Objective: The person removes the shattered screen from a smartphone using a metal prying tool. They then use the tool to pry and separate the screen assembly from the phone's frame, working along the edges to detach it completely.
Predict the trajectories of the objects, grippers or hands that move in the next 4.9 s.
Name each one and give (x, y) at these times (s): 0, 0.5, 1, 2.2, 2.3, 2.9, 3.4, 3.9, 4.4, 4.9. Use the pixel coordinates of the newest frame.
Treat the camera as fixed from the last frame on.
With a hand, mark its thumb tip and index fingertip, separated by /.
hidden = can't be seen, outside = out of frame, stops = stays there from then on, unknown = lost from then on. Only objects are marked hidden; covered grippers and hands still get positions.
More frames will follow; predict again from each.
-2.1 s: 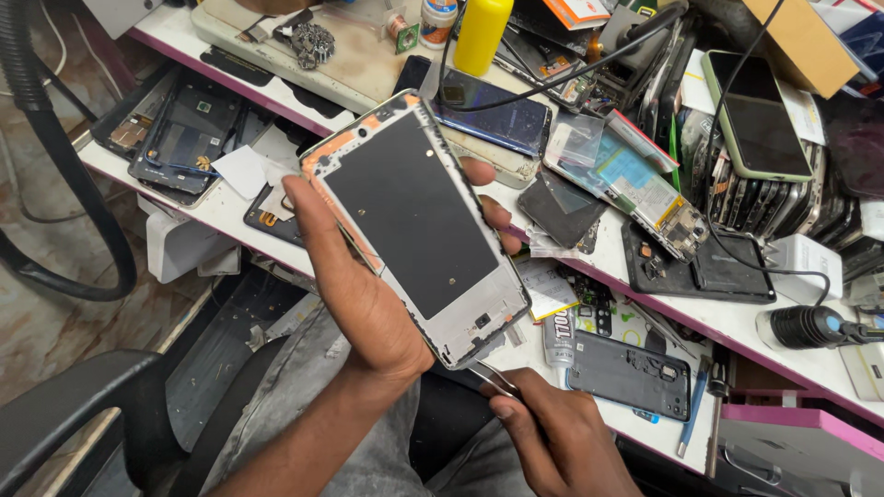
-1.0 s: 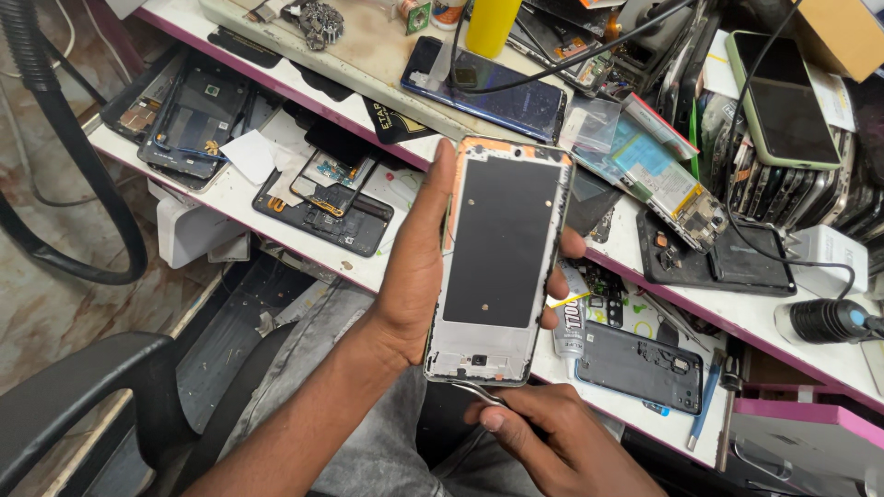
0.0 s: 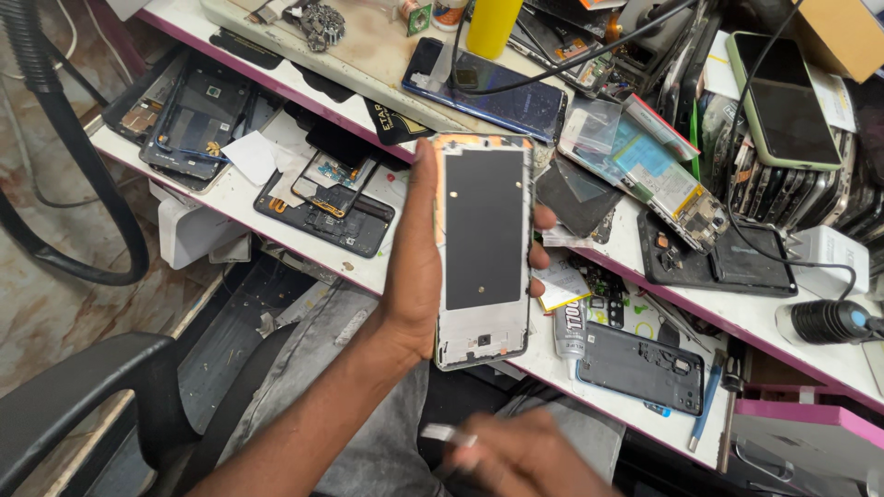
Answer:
green-edged smartphone frame: (483, 248) (464, 244) (479, 250) (464, 249) (470, 253) (471, 262) (474, 264) (476, 266) (494, 299) (487, 322)
curved metal tweezers: (450, 435) (552, 382) (590, 392) (617, 434) (615, 418) (442, 445) (449, 441) (455, 438) hidden hidden
left hand: (412, 149)/(528, 172) (381, 143)/(508, 155) (409, 157)/(514, 169) (395, 152)/(500, 177) (404, 155)/(506, 178) (408, 167)/(508, 190) (412, 166)/(513, 194) (418, 160)/(513, 185) (437, 196)/(527, 226) (434, 220)/(516, 242)
right hand: (467, 445)/(467, 460) (544, 393)/(534, 363) (541, 375)/(557, 386) (597, 450)/(593, 436) (604, 435)/(608, 428) (464, 454)/(463, 451) (489, 425)/(477, 399) (483, 450)/(484, 434) (670, 361)/(662, 344) (679, 337)/(682, 340)

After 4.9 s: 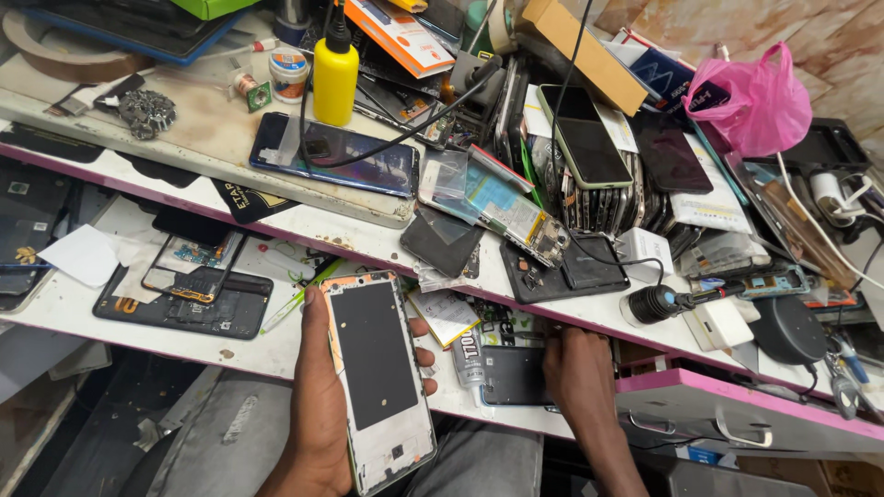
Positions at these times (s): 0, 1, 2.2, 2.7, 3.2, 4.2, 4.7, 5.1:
green-edged smartphone frame: (378, 378) (342, 386) (413, 377) (427, 356) (386, 388) (438, 378) (415, 397) (421, 402)
small flat metal prying blade: (425, 365) (425, 365) hidden (458, 380) hidden hidden hidden hidden
left hand: (308, 293)/(394, 295) (263, 308)/(358, 301) (329, 315)/(420, 298) (355, 341)/(406, 325) (278, 297)/(414, 293) (363, 344)/(468, 329) (318, 312)/(438, 305) (324, 304)/(452, 304)
right hand: (558, 339)/(561, 341) (530, 376)/(539, 382) (475, 338)/(467, 320) (413, 375)/(420, 370) (533, 382)/(546, 377) (449, 438)/(446, 433) (607, 396)/(602, 377) (624, 394)/(633, 366)

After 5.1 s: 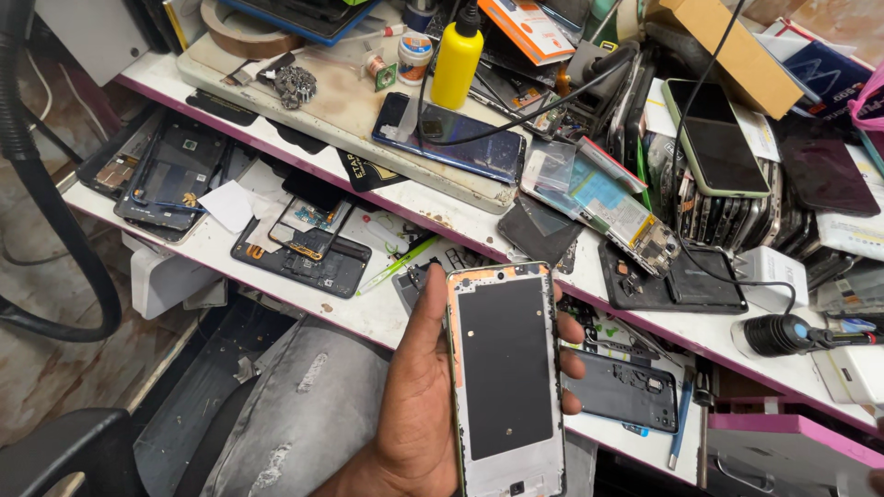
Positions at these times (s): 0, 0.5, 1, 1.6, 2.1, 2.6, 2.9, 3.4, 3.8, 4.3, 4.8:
green-edged smartphone frame: (506, 384) (542, 372) (500, 360) (549, 395) (541, 409) (539, 408) (535, 410) (564, 377) (554, 375) (548, 393) (542, 391)
small flat metal prying blade: hidden hidden hidden hidden (564, 375) (559, 373) (554, 369) (543, 376) (521, 384) (546, 380) (543, 379)
left hand: (423, 269)/(551, 290) (463, 306)/(569, 308) (408, 241)/(537, 255) (470, 298)/(602, 304) (477, 317)/(609, 326) (489, 324)/(621, 330) (484, 325)/(606, 329) (493, 335)/(589, 321) (480, 325)/(581, 317) (491, 336)/(601, 332) (499, 333)/(605, 334)
right hand: (732, 438)/(748, 408) (504, 447)/(526, 409) (596, 449)/(598, 439) (635, 439)/(623, 415) (577, 393)/(600, 379) (572, 394)/(591, 378) (569, 389)/(583, 373) (551, 411)/(545, 371) (536, 426)/(548, 385) (564, 397)/(568, 377) (560, 399)/(564, 373)

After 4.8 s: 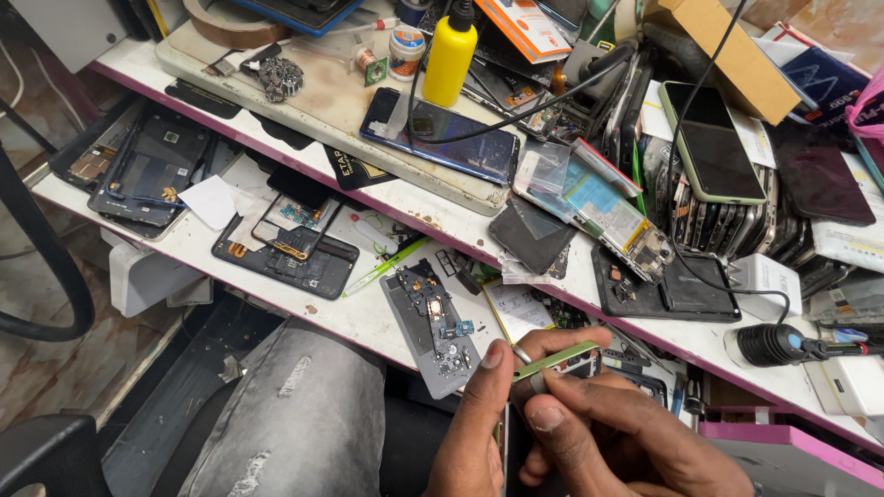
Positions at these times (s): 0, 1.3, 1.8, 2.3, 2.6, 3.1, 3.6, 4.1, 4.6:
green-edged smartphone frame: (528, 400) (529, 411) (520, 413) (521, 417) (520, 417) (522, 419) (539, 391) (535, 396) (526, 427)
left hand: (484, 340)/(593, 341) (478, 336)/(585, 333) (475, 332)/(584, 339) (475, 331)/(579, 337) (472, 332)/(578, 333) (471, 338)/(571, 332) (465, 345)/(569, 328) (464, 347)/(580, 333) (476, 351)/(596, 351)
right hand: (546, 409)/(550, 382) (552, 394)/(563, 378) (541, 406)/(543, 387) (553, 391)/(558, 382) (554, 389)/(560, 378) (552, 390)/(558, 380) (546, 405)/(561, 399) (541, 403)/(553, 392) (548, 419)/(550, 395)

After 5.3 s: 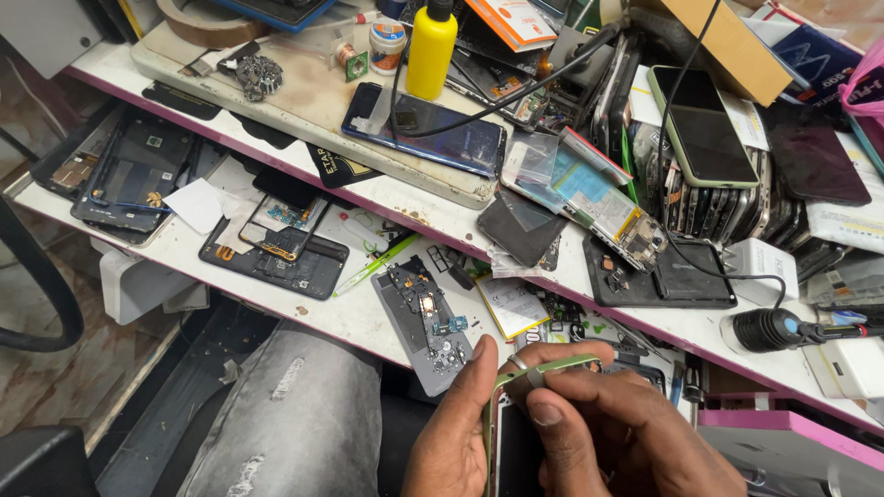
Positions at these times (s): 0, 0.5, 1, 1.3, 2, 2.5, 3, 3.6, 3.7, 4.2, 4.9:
green-edged smartphone frame: (518, 435) (516, 428) (507, 420) (505, 429) (533, 402) (530, 401) (529, 400) (528, 405) (528, 407) (527, 407) (517, 434)
small flat metal prying blade: (525, 382) (523, 378) (498, 386) hidden hidden hidden (506, 415) (512, 410) (513, 409) (521, 401) (524, 387)
left hand: (472, 336)/(597, 354) (468, 331)/(583, 338) (463, 327)/(569, 333) (474, 323)/(575, 345) (491, 367)/(561, 335) (491, 372)/(562, 338) (449, 347)/(557, 331) (451, 350)/(562, 335) (452, 352)/(568, 336) (450, 346)/(565, 333) (468, 326)/(583, 341)
right hand: (546, 391)/(560, 373) (546, 387)/(559, 363) (506, 386)/(523, 372) (495, 393)/(513, 377) (532, 419)/(552, 387) (539, 442)/(559, 396) (536, 459)/(529, 424) (521, 444)/(522, 425) (529, 433)/(544, 416) (526, 426)/(546, 398) (532, 390)/(548, 367)

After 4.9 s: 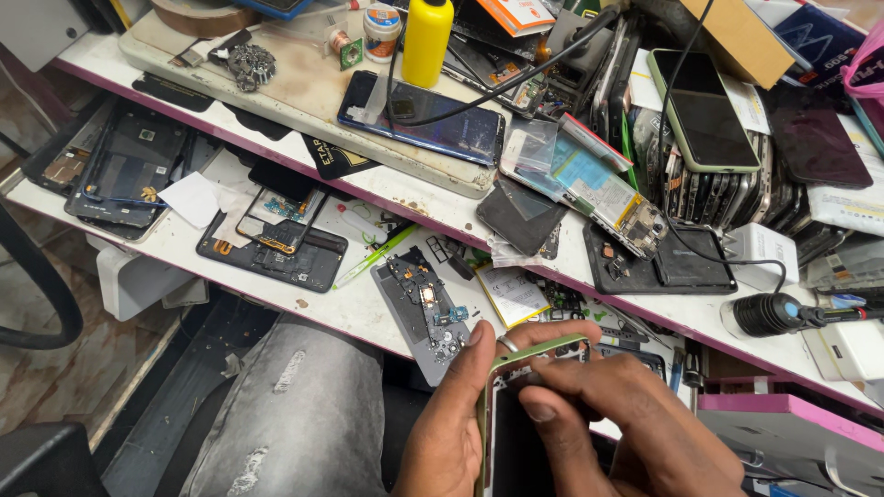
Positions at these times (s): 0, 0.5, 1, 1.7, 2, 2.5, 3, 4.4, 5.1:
green-edged smartphone frame: (515, 428) (515, 430) (517, 435) (516, 447) (515, 448) (507, 441) (508, 437) stops
left hand: (464, 320)/(581, 333) (478, 318)/(589, 340) (484, 328)/(539, 322) (490, 319)/(542, 312) (492, 323)/(542, 316) (494, 310)/(572, 339) (491, 312)/(561, 325) (490, 307)/(551, 325) (485, 311)/(551, 318)
right hand: (531, 384)/(546, 360) (530, 375)/(538, 352) (527, 366)/(534, 355) (524, 386)/(524, 367) (534, 368)/(541, 356) (518, 382)/(523, 365) (528, 363)/(534, 347) (523, 354)/(539, 345) (520, 370)/(532, 363)

